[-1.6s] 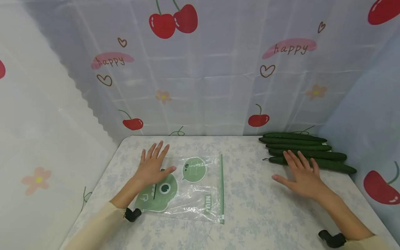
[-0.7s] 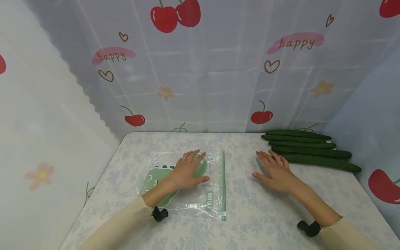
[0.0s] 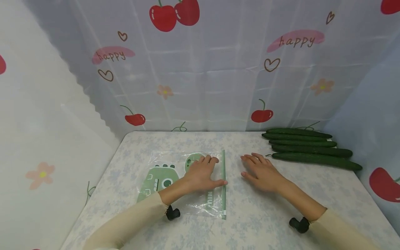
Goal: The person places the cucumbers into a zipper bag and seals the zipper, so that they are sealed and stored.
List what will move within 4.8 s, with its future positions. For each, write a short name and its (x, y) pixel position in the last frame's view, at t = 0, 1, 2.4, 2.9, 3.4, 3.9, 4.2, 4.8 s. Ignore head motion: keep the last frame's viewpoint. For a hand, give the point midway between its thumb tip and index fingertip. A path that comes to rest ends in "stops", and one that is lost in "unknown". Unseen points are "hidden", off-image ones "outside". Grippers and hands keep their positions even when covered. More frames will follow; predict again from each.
left hand: (224, 172) (220, 175) (220, 173) (216, 174) (213, 170) stops
right hand: (243, 165) (229, 172) (225, 177) (225, 177) unknown

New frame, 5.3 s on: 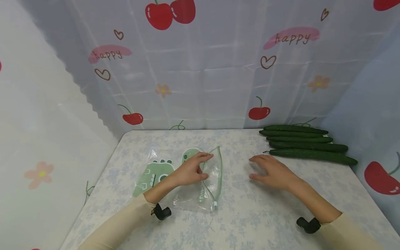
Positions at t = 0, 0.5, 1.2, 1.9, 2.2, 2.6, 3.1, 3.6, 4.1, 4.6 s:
right hand: (251, 168) (282, 166) (314, 162) (343, 157) (351, 158) (351, 159) (354, 162) (358, 161) (356, 162) (351, 161)

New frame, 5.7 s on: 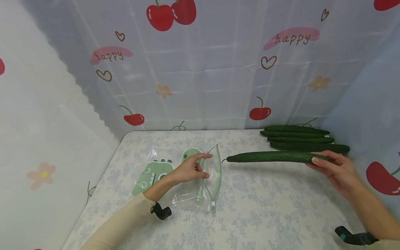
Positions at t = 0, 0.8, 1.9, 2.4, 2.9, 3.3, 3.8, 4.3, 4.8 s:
clear zipper bag with green cartoon print: (179, 178) (181, 178) (187, 178) (189, 178) (192, 180) (191, 182) (191, 183) (186, 181) (187, 181)
long green cucumber with thin stem: (279, 156) (256, 155) (233, 154) (221, 153) (213, 156) (211, 160) (211, 162) (205, 163) (206, 162)
left hand: (213, 166) (215, 166) (221, 165) (223, 165) (227, 167) (228, 170) (229, 172) (228, 172) (226, 170)
right hand: (317, 158) (287, 157) (261, 155) (249, 154) (241, 157) (239, 161) (243, 163) (238, 166) (237, 165)

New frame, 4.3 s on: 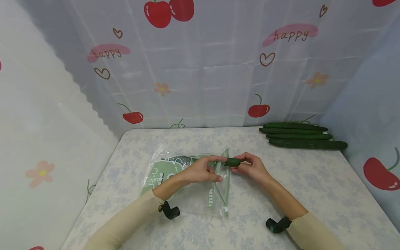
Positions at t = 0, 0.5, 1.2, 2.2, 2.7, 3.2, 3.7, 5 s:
long green cucumber with thin stem: (204, 160) (205, 160) (206, 153) (203, 154) (200, 156) (196, 155) (195, 154) (191, 156)
right hand: (237, 163) (236, 163) (234, 159) (232, 157) (233, 159) (230, 160) (230, 163) (230, 164)

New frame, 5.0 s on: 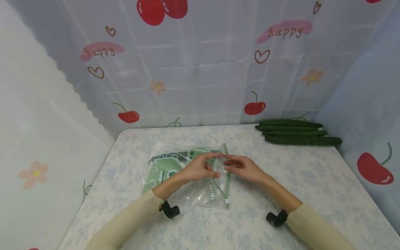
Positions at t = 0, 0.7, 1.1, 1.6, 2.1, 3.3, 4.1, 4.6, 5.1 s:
long dark green cucumber: (303, 140) (303, 140) (303, 140) (303, 140) (303, 140) hidden (306, 143) (308, 146) (308, 149)
right hand: (226, 162) (240, 159) (268, 152) (297, 146) (323, 141) unknown

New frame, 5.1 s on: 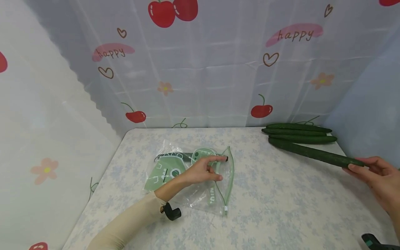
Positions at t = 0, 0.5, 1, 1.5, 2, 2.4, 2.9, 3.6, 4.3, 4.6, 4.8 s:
long dark green cucumber: (316, 153) (315, 153) (307, 158) (297, 159) (287, 162) (279, 162) (274, 165) (249, 164) (230, 165) (222, 165) (217, 164)
right hand: (354, 163) (355, 163) (349, 166) (340, 166) (331, 166) (323, 166) (318, 167) (288, 167) (266, 167) (258, 166) (253, 165)

